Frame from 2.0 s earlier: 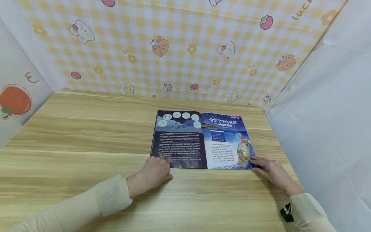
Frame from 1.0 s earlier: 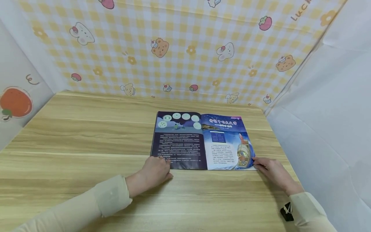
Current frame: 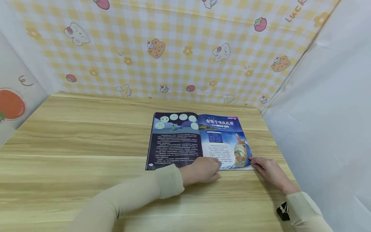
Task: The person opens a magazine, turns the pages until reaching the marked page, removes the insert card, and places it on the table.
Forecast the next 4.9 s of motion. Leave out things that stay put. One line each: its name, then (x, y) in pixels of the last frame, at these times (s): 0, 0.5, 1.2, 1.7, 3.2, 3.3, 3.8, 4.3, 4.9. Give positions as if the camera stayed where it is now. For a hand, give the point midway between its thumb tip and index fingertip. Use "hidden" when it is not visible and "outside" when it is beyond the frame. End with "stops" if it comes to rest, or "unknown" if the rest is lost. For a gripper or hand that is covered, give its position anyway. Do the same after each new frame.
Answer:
left hand: (218, 174) (241, 170) (240, 165) (246, 163) (229, 163) (227, 163) (214, 165) (203, 166) (175, 168)

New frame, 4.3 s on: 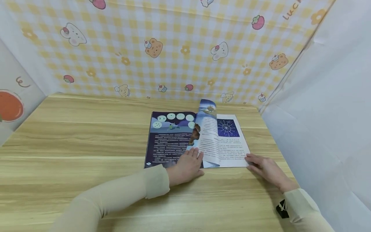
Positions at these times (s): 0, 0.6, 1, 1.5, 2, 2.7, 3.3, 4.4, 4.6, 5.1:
left hand: (201, 164) (174, 167) (161, 174) (161, 175) (161, 175) (205, 164) (238, 166) (242, 160) (242, 162) (236, 158)
right hand: (246, 164) (247, 163) (248, 161) (249, 163) (248, 160) (250, 161) (250, 161) (254, 159) (253, 161) (248, 163)

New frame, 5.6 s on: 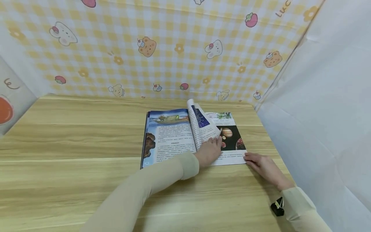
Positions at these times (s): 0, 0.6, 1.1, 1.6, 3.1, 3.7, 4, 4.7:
left hand: (220, 146) (204, 146) (186, 146) (176, 153) (159, 165) (159, 168) stops
right hand: (245, 161) (245, 161) (246, 161) (245, 161) (244, 159) (235, 153) (221, 143) (214, 137)

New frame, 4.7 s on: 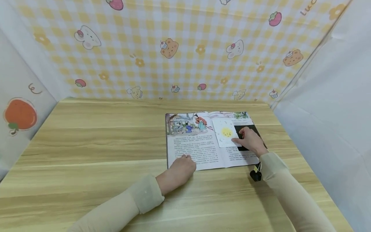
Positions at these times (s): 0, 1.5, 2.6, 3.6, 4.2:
white card with yellow sun: (227, 133) (226, 132) (227, 132) (235, 124) hidden
right hand: (236, 137) (234, 141) (235, 135) (246, 128) unknown

